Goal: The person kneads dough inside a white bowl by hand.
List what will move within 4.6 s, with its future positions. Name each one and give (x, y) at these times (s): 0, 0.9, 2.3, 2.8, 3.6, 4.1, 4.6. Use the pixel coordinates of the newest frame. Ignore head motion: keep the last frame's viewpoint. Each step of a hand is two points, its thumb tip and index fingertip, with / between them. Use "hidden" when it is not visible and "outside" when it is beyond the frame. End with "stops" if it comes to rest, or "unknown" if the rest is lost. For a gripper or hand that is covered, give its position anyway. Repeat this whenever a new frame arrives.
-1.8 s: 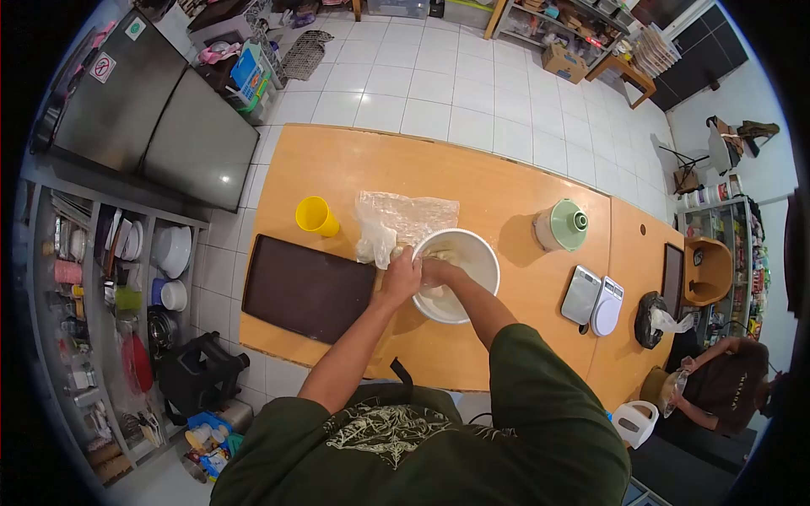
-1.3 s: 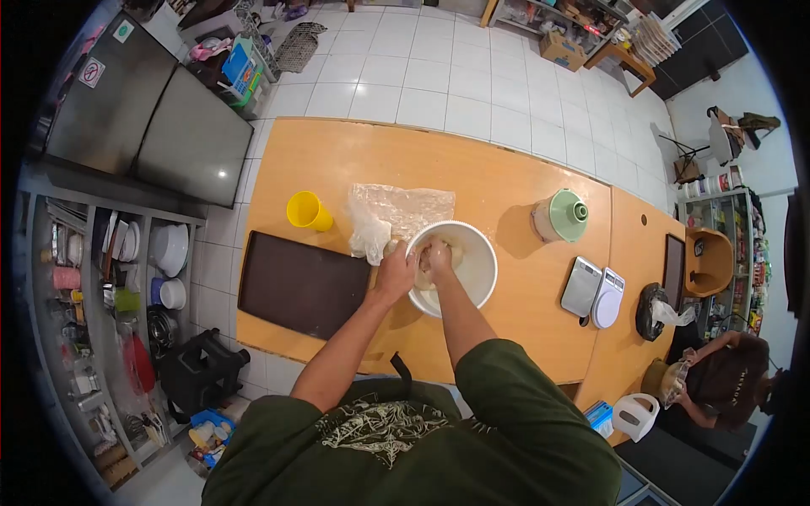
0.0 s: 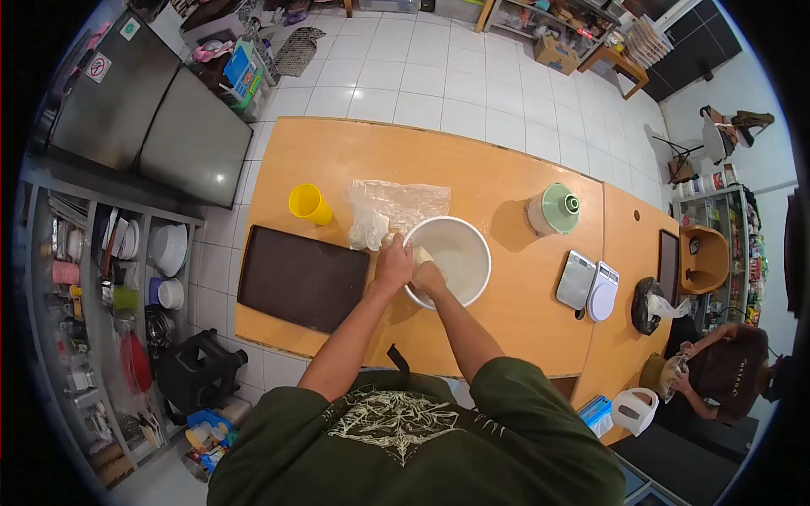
right hand: (407, 273)/(412, 274) (430, 249)/(420, 260) (423, 251)/(422, 261) (405, 269)/(411, 271) (434, 234)/(425, 244) (418, 259)/(425, 259) (430, 228)/(431, 236)

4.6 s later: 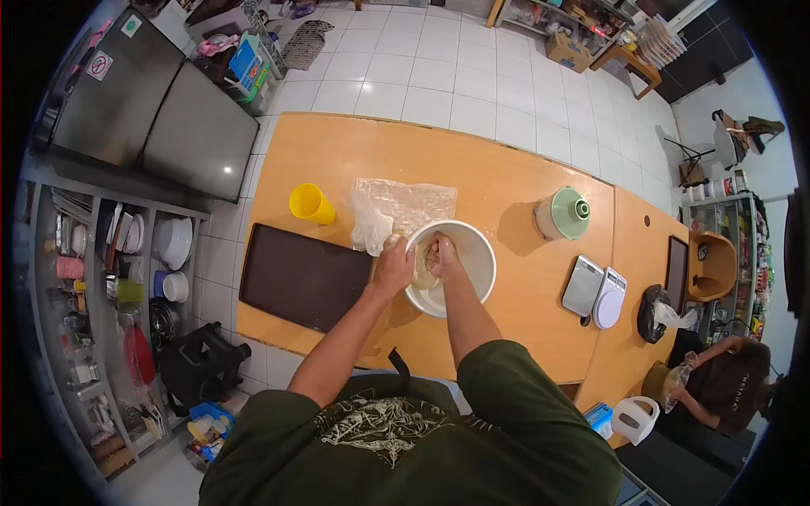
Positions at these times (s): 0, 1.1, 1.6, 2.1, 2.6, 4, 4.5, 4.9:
right hand: (435, 230)/(436, 239) (414, 264)/(413, 271) (457, 248)/(462, 245) (419, 264)/(425, 266) (406, 271)/(407, 283) (410, 268)/(414, 264) (426, 241)/(422, 249) (435, 254)/(450, 242)

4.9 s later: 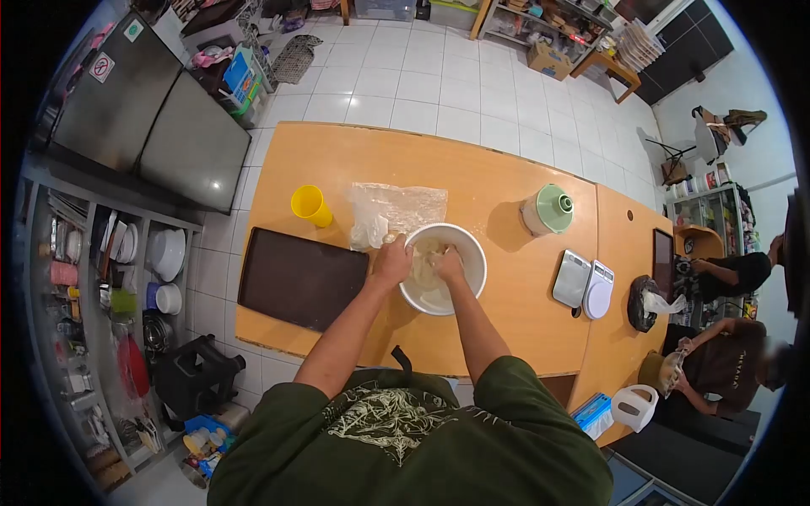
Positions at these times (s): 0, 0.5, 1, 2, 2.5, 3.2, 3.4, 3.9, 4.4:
right hand: (429, 253)/(442, 241) (424, 286)/(424, 258) (424, 279)/(427, 283) (428, 233)/(416, 237) (435, 265)/(445, 272) (418, 254)/(428, 269) (426, 238)/(420, 256) (423, 270)/(437, 265) (413, 242)/(425, 258)

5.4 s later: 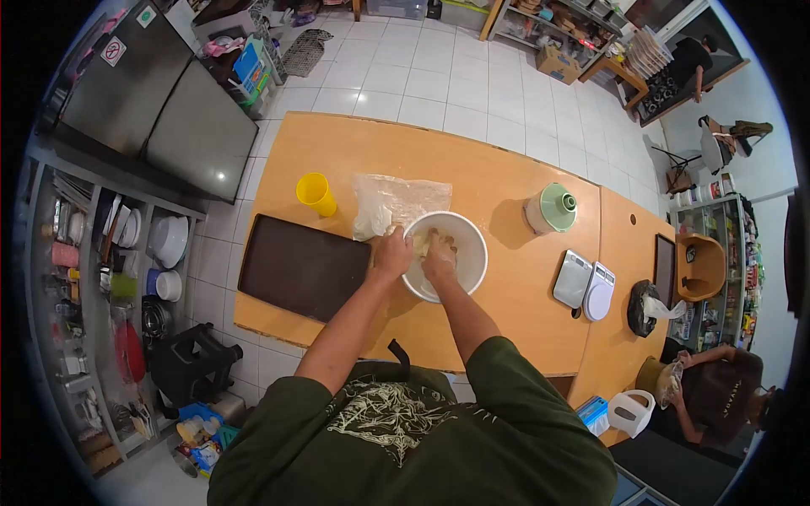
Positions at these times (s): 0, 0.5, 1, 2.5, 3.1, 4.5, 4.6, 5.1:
pale lump of dough: (424, 245) (429, 252) (433, 262) (421, 250) (426, 257) (426, 272) stops
right hand: (423, 255)/(433, 226) (428, 260)/(434, 250) (435, 278)/(437, 246) (415, 256)/(426, 236) (419, 271)/(428, 247) (428, 236)/(415, 246) (429, 236)/(414, 245) (420, 247)/(425, 236)

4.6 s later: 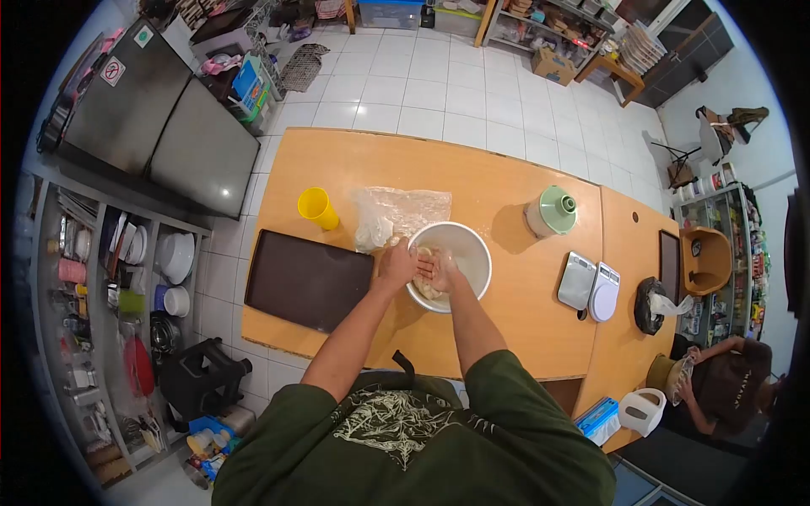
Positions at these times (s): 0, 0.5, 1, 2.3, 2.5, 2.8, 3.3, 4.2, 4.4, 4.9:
pale lump of dough: (429, 281) (429, 284) (430, 282) (429, 275) (429, 274) (427, 276) (420, 285) (428, 279) (428, 279) (441, 252)
right hand: (430, 245)/(416, 254) (422, 256)/(426, 245) (413, 284)/(421, 291) (439, 243)/(433, 245) (440, 246)/(443, 245) (427, 261)/(433, 260) (405, 277)/(415, 283) (432, 261)/(436, 250) (423, 272)/(432, 254) (438, 265)/(441, 240)

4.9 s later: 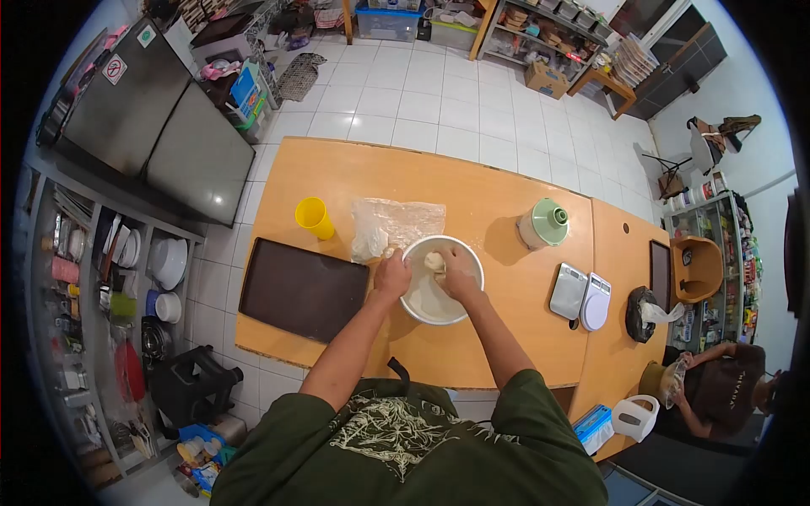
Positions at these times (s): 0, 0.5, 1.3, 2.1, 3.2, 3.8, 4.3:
right hand: (433, 276)/(436, 251) (426, 292)/(422, 280) (417, 248)/(422, 254) (430, 273)/(442, 251) (412, 284)/(417, 289) (408, 266)/(409, 276) (425, 254)/(433, 244)

